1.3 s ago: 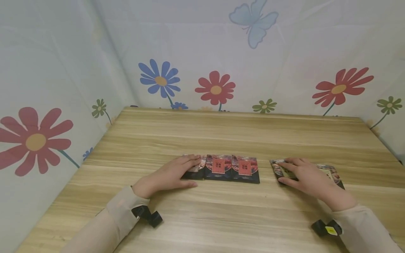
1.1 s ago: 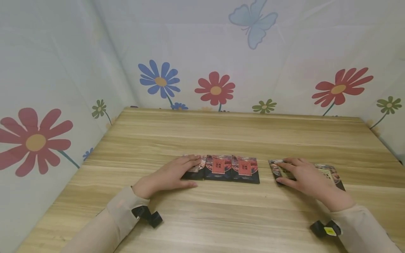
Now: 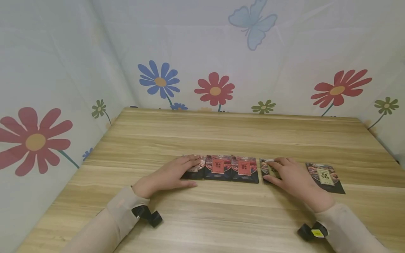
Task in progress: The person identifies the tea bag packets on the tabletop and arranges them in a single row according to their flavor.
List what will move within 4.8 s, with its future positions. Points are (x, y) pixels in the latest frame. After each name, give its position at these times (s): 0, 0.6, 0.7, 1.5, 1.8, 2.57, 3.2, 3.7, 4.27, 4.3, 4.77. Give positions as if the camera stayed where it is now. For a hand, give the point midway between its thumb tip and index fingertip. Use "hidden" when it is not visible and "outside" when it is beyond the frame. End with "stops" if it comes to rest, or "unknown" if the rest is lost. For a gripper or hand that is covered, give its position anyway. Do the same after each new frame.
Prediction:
right hand: (261, 169) (257, 169) (257, 169) (259, 167) (264, 165) (284, 164) (305, 171) (311, 174) (309, 174) (309, 174) (304, 174)

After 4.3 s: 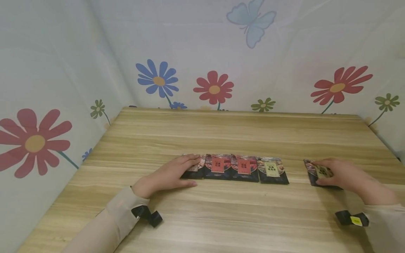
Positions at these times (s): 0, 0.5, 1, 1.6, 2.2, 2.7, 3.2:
black tea packet with yellow label: (322, 174) (318, 173) (314, 173) (310, 172) (304, 172) (301, 172) hidden
right hand: (309, 172) (304, 172) (299, 171) (296, 171) (289, 170) (285, 169) unknown

